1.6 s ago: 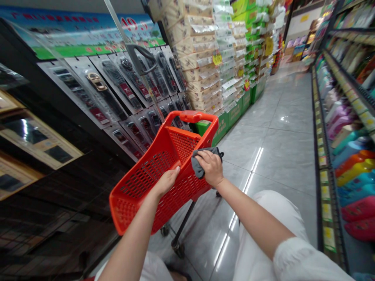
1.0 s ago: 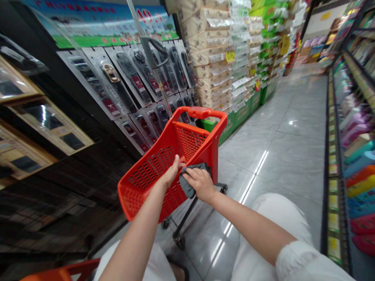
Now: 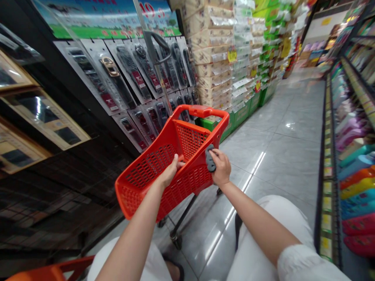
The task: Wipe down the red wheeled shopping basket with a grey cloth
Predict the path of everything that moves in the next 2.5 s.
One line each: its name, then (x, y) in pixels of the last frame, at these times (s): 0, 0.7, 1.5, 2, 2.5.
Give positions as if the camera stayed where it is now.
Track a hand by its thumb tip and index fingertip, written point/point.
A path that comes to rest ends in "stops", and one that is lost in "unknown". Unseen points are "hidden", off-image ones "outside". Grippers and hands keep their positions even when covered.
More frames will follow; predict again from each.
grey cloth: (210, 158) (210, 164) (198, 166) (211, 163) (214, 140)
right hand: (211, 161)/(207, 152) (214, 167)/(209, 159) (200, 171)/(194, 160) (215, 157)/(209, 152) (212, 147)/(203, 136)

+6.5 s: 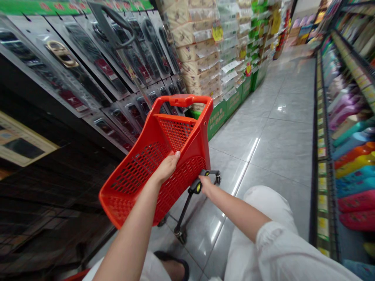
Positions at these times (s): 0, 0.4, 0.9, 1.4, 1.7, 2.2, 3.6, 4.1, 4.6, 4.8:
grey cloth: (198, 184) (209, 157) (202, 144) (201, 148) (201, 143) (186, 175) hidden hidden (195, 162) (193, 166)
left hand: (183, 153)/(189, 163) (180, 151)/(188, 159) (182, 151)/(184, 168) (182, 151)/(181, 167) (181, 151)/(185, 167) (173, 147)/(185, 157) (182, 173)/(188, 170) (181, 171)/(189, 174) (182, 165)/(190, 167) (182, 163)/(191, 165)
right hand: (200, 173)/(200, 172) (205, 153)/(204, 153) (201, 153)/(198, 138) (206, 152)/(200, 141) (202, 148)/(198, 138) (184, 174)/(178, 170) unknown

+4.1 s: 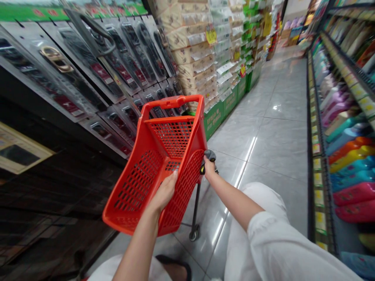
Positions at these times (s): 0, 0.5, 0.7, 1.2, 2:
red wheeled shopping basket: (161, 165) (163, 163) (162, 162) (163, 160) (162, 157)
grey cloth: hidden (193, 163) (192, 167) (188, 170) (180, 175)
left hand: (180, 172)/(188, 175) (180, 166)/(189, 168) (180, 164)/(189, 166) (178, 163)/(187, 165) (164, 157)/(186, 161)

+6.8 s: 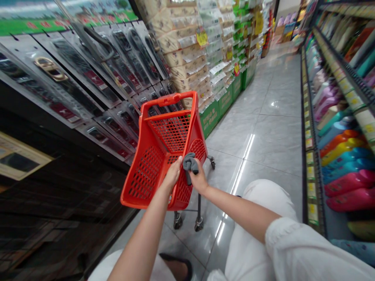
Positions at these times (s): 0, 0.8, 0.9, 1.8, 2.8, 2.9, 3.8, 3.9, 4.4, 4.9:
grey cloth: (190, 165) (182, 199) (187, 200) (179, 177) (182, 176) (189, 165) (191, 191) (193, 195) (197, 179) (202, 177)
left hand: (184, 156)/(190, 161) (180, 162)/(189, 170) (181, 163)/(189, 169) (168, 161)/(187, 166) (169, 166)/(185, 169) (173, 170)/(184, 174) (186, 174)/(189, 178) (186, 173)/(189, 178) (189, 170)/(193, 174) (184, 173)/(188, 168)
right hand: (189, 169)/(188, 162) (182, 205)/(178, 204) (188, 208)/(183, 205) (182, 184)/(174, 175) (184, 182)/(179, 175) (188, 166)/(186, 158) (187, 189)/(185, 187) (191, 194)/(188, 191) (194, 183)/(192, 175) unknown

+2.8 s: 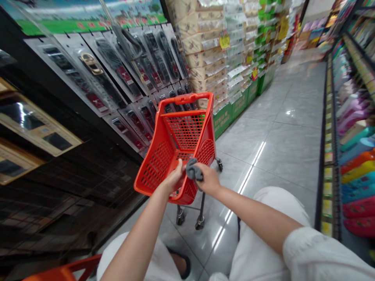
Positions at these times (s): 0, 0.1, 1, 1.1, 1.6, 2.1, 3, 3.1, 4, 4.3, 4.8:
red wheeled shopping basket: (178, 149) (178, 149) (179, 146) (180, 146) (183, 143) (180, 147) (181, 150) (180, 149) (181, 156) (185, 158) (179, 153)
grey cloth: (193, 171) (202, 161) (202, 186) (203, 191) (207, 177) (212, 176) (223, 173) (227, 172) (216, 163) (219, 149) (217, 149)
left hand: (183, 160)/(197, 165) (187, 164)/(196, 170) (199, 169)/(200, 174) (199, 168)/(200, 174) (202, 166)/(205, 170) (198, 168)/(200, 165) (205, 192)/(194, 198) (208, 188)/(198, 195) (209, 197)/(199, 206) (217, 197)/(207, 206) (215, 185)/(207, 197)
right hand: (195, 177)/(191, 170) (200, 162)/(199, 155) (198, 184)/(196, 181) (201, 189)/(199, 187) (203, 180)/(202, 172) unknown

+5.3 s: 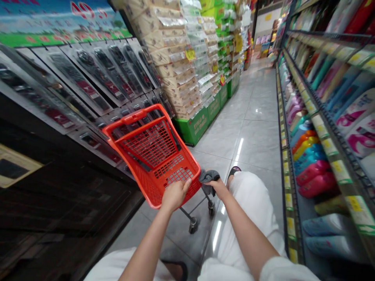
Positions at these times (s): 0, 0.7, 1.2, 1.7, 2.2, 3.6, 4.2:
grey cloth: (209, 179) (208, 175) (206, 180) (208, 179) (208, 176) (195, 186) (209, 185)
left hand: (190, 180)/(186, 195) (191, 178)/(187, 192) (191, 177)/(188, 189) (191, 177)/(188, 189) (190, 176)/(190, 188) (154, 188)/(140, 174) (154, 186)/(141, 173)
right hand: (204, 179)/(205, 177) (204, 174)/(203, 170) (200, 176)/(200, 171) (204, 176)/(204, 173) (204, 176)/(204, 168) (193, 196)/(185, 185) (205, 188)/(210, 176)

